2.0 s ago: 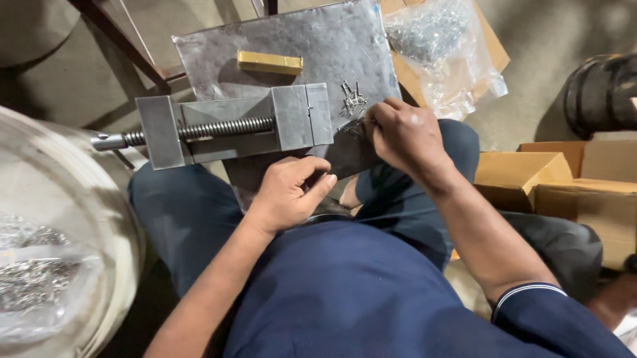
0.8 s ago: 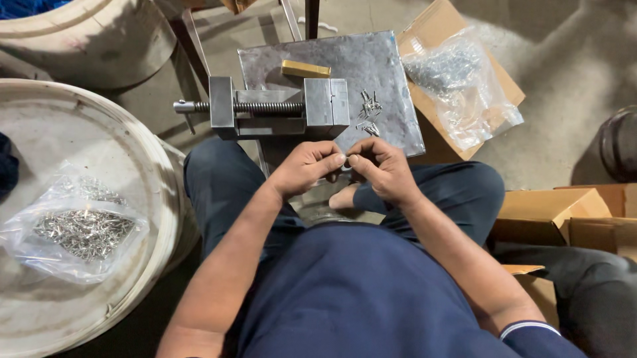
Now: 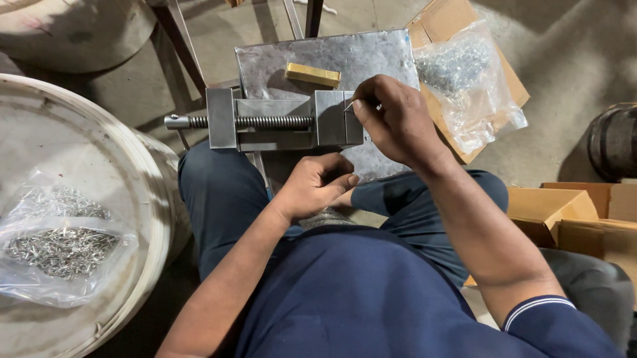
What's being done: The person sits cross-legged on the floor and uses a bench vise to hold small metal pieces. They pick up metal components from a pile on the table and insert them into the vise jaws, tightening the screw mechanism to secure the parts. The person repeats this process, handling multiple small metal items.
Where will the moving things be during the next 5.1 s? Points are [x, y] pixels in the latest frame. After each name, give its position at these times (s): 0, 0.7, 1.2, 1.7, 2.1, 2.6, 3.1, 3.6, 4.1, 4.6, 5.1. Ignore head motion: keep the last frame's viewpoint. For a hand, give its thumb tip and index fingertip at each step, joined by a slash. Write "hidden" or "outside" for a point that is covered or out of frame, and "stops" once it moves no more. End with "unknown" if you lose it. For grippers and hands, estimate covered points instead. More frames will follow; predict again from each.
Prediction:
small metal pin: hidden hidden hidden hidden hidden [381, 137] [312, 162] [331, 162] [351, 161] [341, 106] [339, 104]
left hand: [356, 181]/[351, 178] [355, 180]/[349, 178] [350, 183]/[347, 179] [351, 183]/[347, 178] [350, 182]/[346, 178] [361, 176]/[355, 162] [296, 162]/[293, 164] [300, 169]/[301, 168] [345, 170]/[344, 174] [349, 175]/[345, 178] [349, 176]/[344, 176]
right hand: [356, 104]/[361, 97] [352, 106]/[355, 99] [404, 138]/[403, 131] [399, 142]/[394, 131] [389, 138]/[384, 131] [384, 140]/[388, 136] [334, 173]/[331, 161] [330, 178]/[324, 169] [361, 161]/[362, 157] [350, 106]/[355, 99] [346, 104]/[353, 98]

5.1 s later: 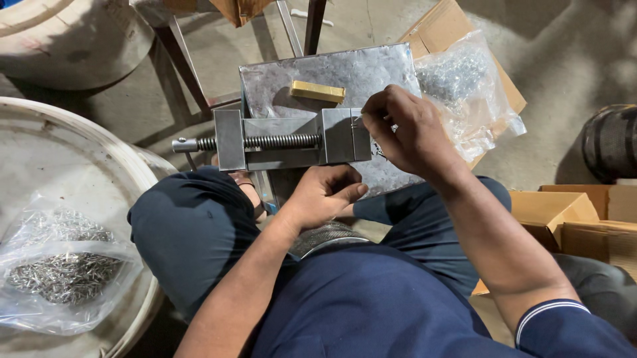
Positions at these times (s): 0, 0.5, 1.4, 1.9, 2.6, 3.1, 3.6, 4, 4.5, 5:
small metal pin: hidden hidden hidden [401, 137] [372, 180] [372, 159] [354, 119] hidden hidden hidden
right hand: [363, 118]/[370, 113] [382, 126]/[380, 121] [396, 149]/[393, 140] [406, 139]/[409, 132] [380, 177]/[386, 175] [379, 159]/[383, 155] [362, 118]/[365, 114] [397, 126]/[395, 121] [394, 155]/[394, 149] [378, 149]/[385, 145]

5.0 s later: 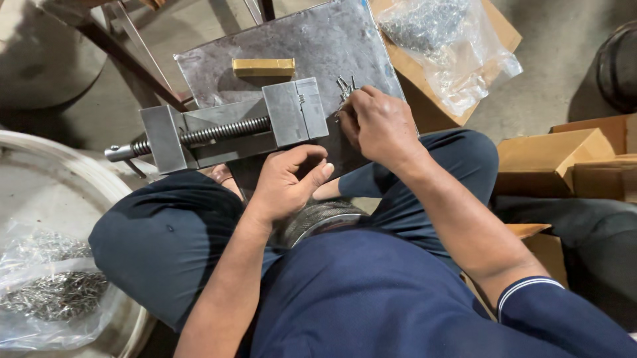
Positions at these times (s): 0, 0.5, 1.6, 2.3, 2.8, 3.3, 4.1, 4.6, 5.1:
small metal pin: hidden [338, 141] [328, 158] [302, 98] hidden hidden hidden hidden hidden
small metal pin: hidden hidden hidden hidden hidden hidden [336, 155] [329, 108] [306, 98]
left hand: [330, 169]/[327, 157] [345, 172]/[333, 143] [322, 160]/[324, 162] [333, 161]/[330, 159] [328, 164]/[326, 157] [328, 163]/[325, 155] [330, 160]/[330, 160] [332, 162]/[330, 160] [336, 163]/[333, 158]
right hand: [346, 117]/[353, 111] [347, 140]/[346, 146] [334, 155]/[336, 153] [310, 101]/[312, 94] [376, 129]/[374, 120] [337, 125]/[341, 119] [347, 150]/[345, 156] [334, 112]/[337, 107] [316, 97]/[318, 89]

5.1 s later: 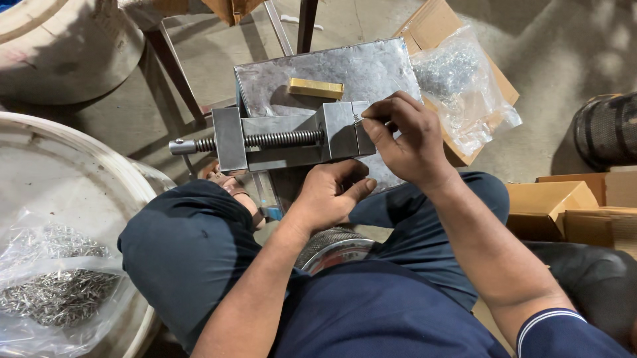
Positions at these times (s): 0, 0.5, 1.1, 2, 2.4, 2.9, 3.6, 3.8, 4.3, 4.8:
small metal pin: hidden hidden hidden [393, 147] [389, 156] [372, 160] [367, 169] [372, 171] [369, 170] [361, 127]
left hand: [373, 185]/[367, 180] [370, 184]/[364, 178] [367, 187]/[362, 180] [370, 188]/[364, 178] [374, 185]/[367, 170] [366, 173]/[363, 169] [371, 181]/[363, 183] [367, 182]/[365, 181] [358, 186]/[364, 177] [373, 182]/[367, 171]
right hand: [367, 121]/[370, 114] [389, 136]/[388, 128] [388, 156]/[393, 150] [400, 151]/[400, 151] [395, 160]/[396, 156] [381, 170]/[380, 160] [374, 176]/[372, 168] [379, 178]/[375, 164] [381, 171]/[382, 163] [371, 126]/[375, 120]

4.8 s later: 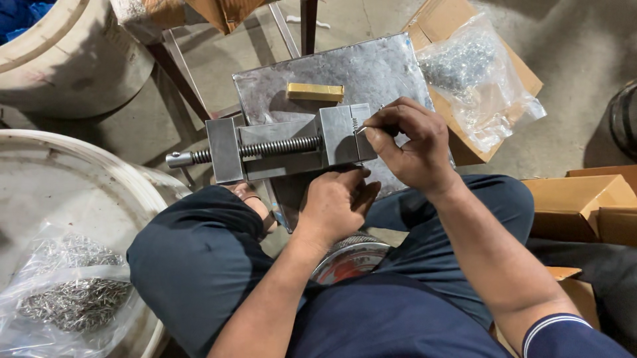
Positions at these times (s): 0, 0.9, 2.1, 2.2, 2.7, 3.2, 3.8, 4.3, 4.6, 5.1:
small metal pin: [359, 130] [357, 115] hidden hidden hidden hidden hidden hidden hidden hidden
small metal pin: hidden hidden [363, 175] [363, 175] hidden hidden hidden [371, 187] [378, 170] [360, 119]
left hand: [375, 186]/[369, 175] [376, 188]/[371, 181] [348, 182]/[343, 177] [349, 183]/[343, 179] [358, 192]/[352, 179] [358, 199]/[369, 174] [359, 197]/[366, 169] [358, 201]/[360, 194] [366, 197]/[360, 186] [370, 189]/[361, 176]
right hand: [369, 129]/[373, 122] [364, 116]/[370, 111] [396, 181]/[395, 172] [391, 185]/[386, 173] [375, 178]/[369, 164] [391, 176]/[383, 166] [380, 177]/[375, 169] [375, 188]/[373, 186] [380, 168]/[384, 166] [370, 118]/[372, 112]

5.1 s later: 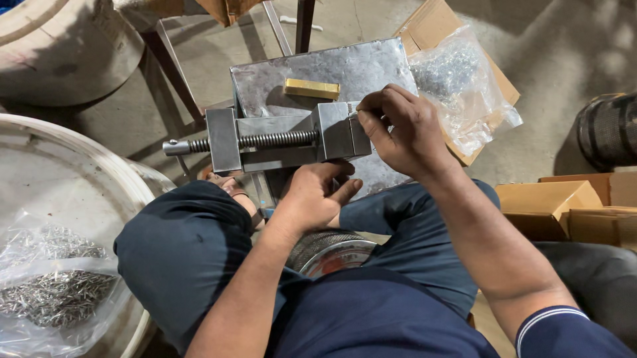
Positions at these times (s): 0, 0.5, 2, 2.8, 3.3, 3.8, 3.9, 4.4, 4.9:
left hand: [360, 185]/[351, 173] [358, 184]/[348, 178] [362, 175]/[353, 160] [362, 171]/[359, 172] [380, 182]/[372, 172] [382, 184]/[373, 174] [382, 184]/[373, 174] [379, 182]/[370, 173] [372, 184]/[365, 174]
right hand: [362, 115]/[365, 109] [380, 117]/[378, 109] [379, 139]/[382, 132] [372, 164]/[373, 157] [375, 117]/[379, 112] [368, 120]/[371, 113] [367, 119]/[371, 112] [388, 120]/[387, 112] [402, 153]/[399, 144]

